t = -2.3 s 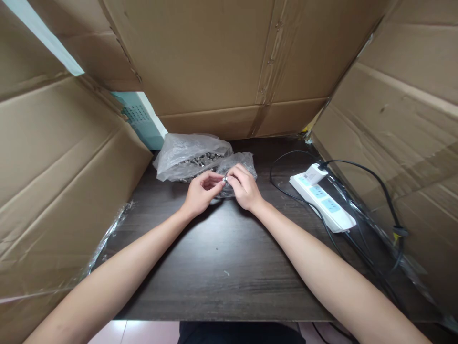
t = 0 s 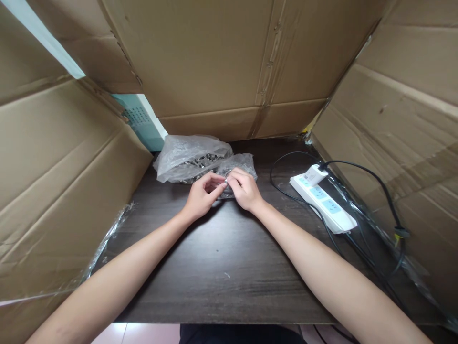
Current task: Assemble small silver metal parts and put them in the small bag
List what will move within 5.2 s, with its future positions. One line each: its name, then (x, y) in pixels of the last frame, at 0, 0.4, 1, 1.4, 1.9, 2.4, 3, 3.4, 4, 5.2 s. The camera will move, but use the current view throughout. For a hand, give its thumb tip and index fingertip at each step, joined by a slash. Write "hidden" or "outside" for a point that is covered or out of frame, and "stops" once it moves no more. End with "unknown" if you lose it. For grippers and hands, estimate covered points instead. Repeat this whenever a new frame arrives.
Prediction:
right hand: (228, 176)/(232, 188) (229, 179)/(230, 185) (227, 177)/(232, 188) (229, 179)/(230, 185) (229, 177)/(230, 186) (228, 178)/(230, 187) (228, 179)/(232, 188) (228, 179)/(232, 188) (230, 174)/(231, 185) (236, 177)/(235, 177)

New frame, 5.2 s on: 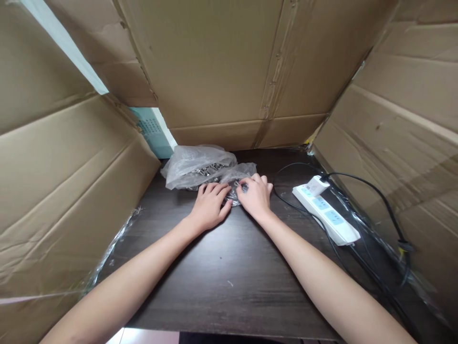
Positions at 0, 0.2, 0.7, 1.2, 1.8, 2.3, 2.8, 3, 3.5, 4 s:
left hand: (231, 201)/(234, 190) (231, 200)/(234, 190) (229, 197)/(231, 195) (228, 195)/(228, 193) (228, 196)/(227, 185) (227, 190)/(224, 190) (228, 192)/(225, 191) stops
right hand: (240, 185)/(238, 185) (239, 186)/(239, 186) (237, 187)/(236, 186) (234, 187)/(231, 186) (230, 185)/(225, 183) (242, 181)/(237, 181) (237, 187)/(235, 187) (237, 187)/(235, 184) (237, 190)/(236, 188) (237, 189)/(236, 188)

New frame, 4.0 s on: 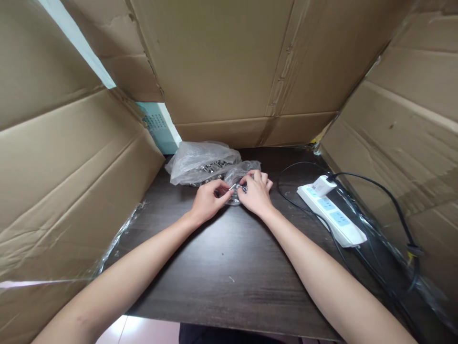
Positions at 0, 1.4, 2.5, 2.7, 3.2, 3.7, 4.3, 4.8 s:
thin silver metal pin: (233, 187) (231, 186) (231, 185) (232, 185) (227, 177) stops
left hand: (233, 191)/(231, 191) (231, 190)/(229, 189) (231, 189)/(229, 188) (232, 188)/(229, 187) (228, 181)/(224, 180) (229, 181)/(227, 182) (229, 181)/(229, 181) (229, 181)/(229, 176)
right hand: (240, 187)/(240, 186) (237, 184)/(237, 186) (245, 183)/(240, 184) (243, 187)/(244, 188) (243, 189)/(242, 189) (243, 188)/(243, 187) (247, 184)/(246, 184) (247, 179)/(240, 179)

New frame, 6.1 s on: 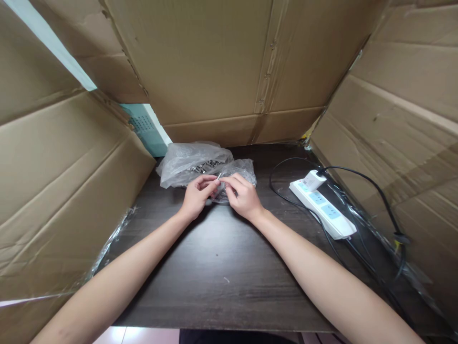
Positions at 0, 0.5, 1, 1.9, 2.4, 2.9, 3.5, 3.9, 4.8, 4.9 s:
right hand: (227, 185)/(217, 183) (232, 178)/(226, 177) (229, 181)/(220, 182) stops

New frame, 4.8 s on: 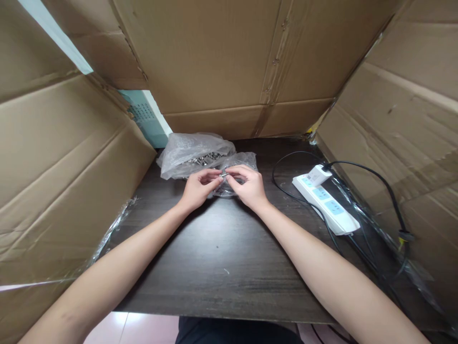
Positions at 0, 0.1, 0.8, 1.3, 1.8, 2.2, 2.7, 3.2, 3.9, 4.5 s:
right hand: (228, 176)/(223, 173) (228, 175)/(224, 174) (224, 176)/(226, 173) (227, 168)/(234, 185) (225, 176)/(227, 182) (224, 177)/(229, 188) (228, 174)/(228, 180) (230, 175)/(229, 185) stops

